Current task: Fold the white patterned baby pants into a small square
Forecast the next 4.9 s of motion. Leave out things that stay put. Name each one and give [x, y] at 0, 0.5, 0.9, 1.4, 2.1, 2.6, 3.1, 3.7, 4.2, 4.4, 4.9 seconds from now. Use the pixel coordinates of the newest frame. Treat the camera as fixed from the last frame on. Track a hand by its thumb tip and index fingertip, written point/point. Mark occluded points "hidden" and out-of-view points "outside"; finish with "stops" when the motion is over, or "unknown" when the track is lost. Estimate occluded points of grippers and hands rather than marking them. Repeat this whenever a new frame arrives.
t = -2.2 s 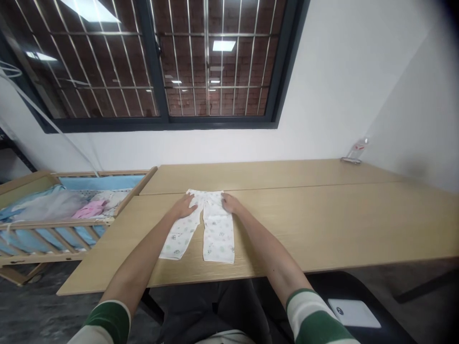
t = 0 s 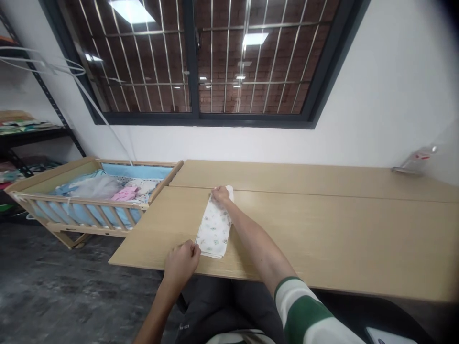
white patterned baby pants: [216, 225] [218, 219] [215, 224] [221, 226] [238, 234] [246, 245] [239, 223] [241, 220] [239, 225] stops
left hand: [194, 245]/[192, 255] [226, 268]/[221, 251] [223, 267]/[223, 252] [233, 273]/[231, 257] [222, 275]/[231, 270] [235, 274]/[237, 269] [234, 200]/[233, 200] [253, 258]/[242, 241] [251, 259]/[242, 240] [251, 259]/[242, 239] [234, 249]/[236, 239]
right hand: [214, 192]/[213, 193] [200, 246]/[188, 235] [214, 209]/[210, 201] [222, 200]/[220, 193] [246, 277]/[238, 256] [263, 277]/[255, 272] [245, 202]/[246, 201] [228, 238]/[217, 224] [229, 225]/[223, 214] [230, 215]/[226, 204] [243, 216]/[238, 211]

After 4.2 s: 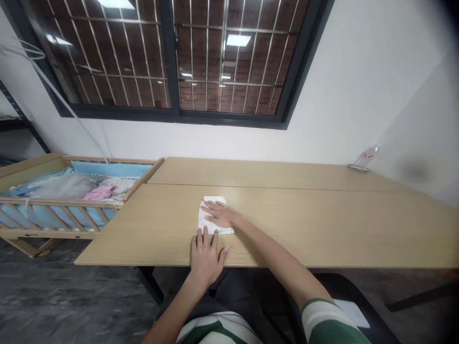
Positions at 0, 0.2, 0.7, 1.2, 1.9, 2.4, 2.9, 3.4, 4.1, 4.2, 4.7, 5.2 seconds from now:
white patterned baby pants: [215, 217] [215, 218] [213, 216] [216, 215] [215, 209] [214, 207] [213, 209] [215, 206] [212, 219] [213, 219] [212, 214] [211, 218]
left hand: [224, 247]/[217, 230] [224, 247]/[217, 229] [209, 239]/[212, 229] [204, 220]/[205, 225] [203, 210]/[200, 211] [219, 208]/[212, 197] [217, 217]/[206, 197] [207, 213]/[210, 204] [206, 226]/[203, 221] [212, 231]/[207, 220] [225, 243]/[219, 230] [220, 237]/[216, 223]
right hand: [206, 217]/[201, 207] [208, 208]/[204, 198] [218, 208]/[215, 204] [226, 232]/[219, 222] [225, 205]/[228, 201] [214, 212]/[210, 200] [220, 208]/[221, 195] [224, 212]/[220, 201] [208, 200]/[209, 197] [209, 197]/[209, 194] [208, 230]/[199, 221] [215, 209]/[213, 198]

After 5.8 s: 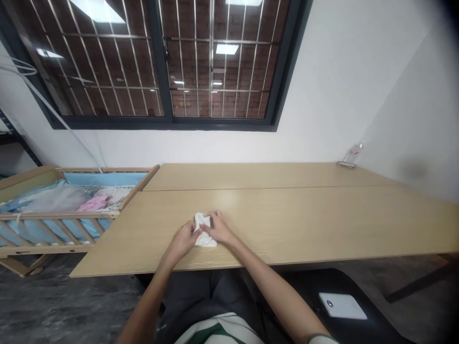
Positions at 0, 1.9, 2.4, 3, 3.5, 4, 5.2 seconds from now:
white patterned baby pants: [205, 230] [94, 330] [60, 319] [153, 264] [206, 231] [211, 230] [211, 225]
right hand: [201, 226]/[205, 217] [146, 309]/[141, 304] [138, 290]/[130, 282] [202, 233]/[199, 232] [238, 188]/[238, 192] [230, 191]/[231, 194] [227, 191]/[227, 191]

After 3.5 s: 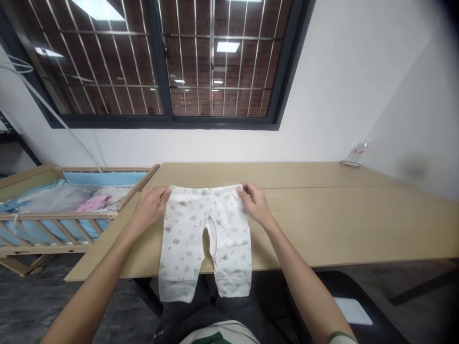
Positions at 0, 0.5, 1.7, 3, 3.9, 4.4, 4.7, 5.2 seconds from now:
white patterned baby pants: [206, 234] [211, 232] [212, 226] [203, 220] [192, 226] [194, 226] [195, 228] [205, 224]
left hand: [169, 193]/[168, 200] [190, 192]/[192, 196] [191, 188]/[191, 187] [225, 236]/[223, 252] [178, 258]/[176, 244] unknown
right hand: [239, 189]/[239, 193] [231, 191]/[231, 194] [228, 191]/[228, 191] [217, 181]/[219, 180] [177, 199]/[176, 194] [182, 236]/[173, 225] [191, 202]/[189, 194] [207, 192]/[205, 184]

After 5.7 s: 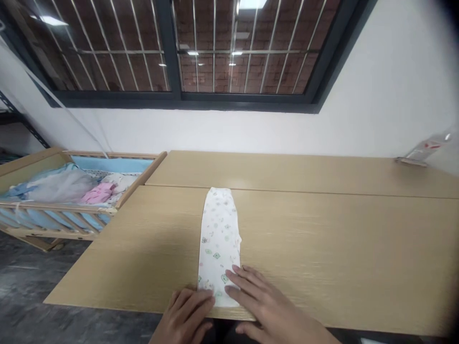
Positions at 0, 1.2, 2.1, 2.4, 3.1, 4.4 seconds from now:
white patterned baby pants: [219, 247] [227, 219] [225, 221] [226, 220] [225, 210] [224, 211]
left hand: [206, 311]/[215, 298] [221, 208]/[219, 201] [225, 255]/[220, 237] [214, 240]/[213, 238] [217, 224]/[216, 219] [226, 227]/[218, 202]
right hand: [239, 331]/[222, 292] [232, 194]/[232, 193] [218, 209]/[211, 197] [224, 204]/[219, 194] [237, 219]/[232, 219] [228, 217]/[230, 200]

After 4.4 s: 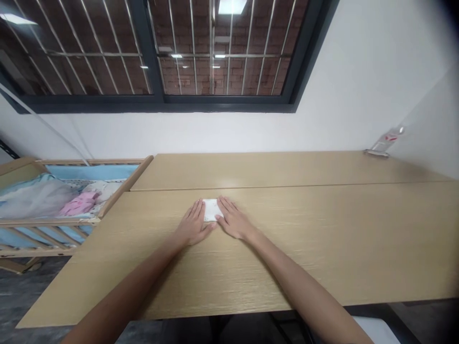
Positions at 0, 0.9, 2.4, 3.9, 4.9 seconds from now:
white patterned baby pants: [212, 210] [212, 208] [209, 218] [209, 216] outside
left hand: [214, 226]/[205, 202] [206, 217]/[210, 211] [204, 225]/[201, 217] [201, 218]/[193, 221] unknown
right hand: [215, 216]/[217, 199] [221, 216]/[218, 207] [221, 209]/[221, 198] [218, 202]/[217, 199] outside

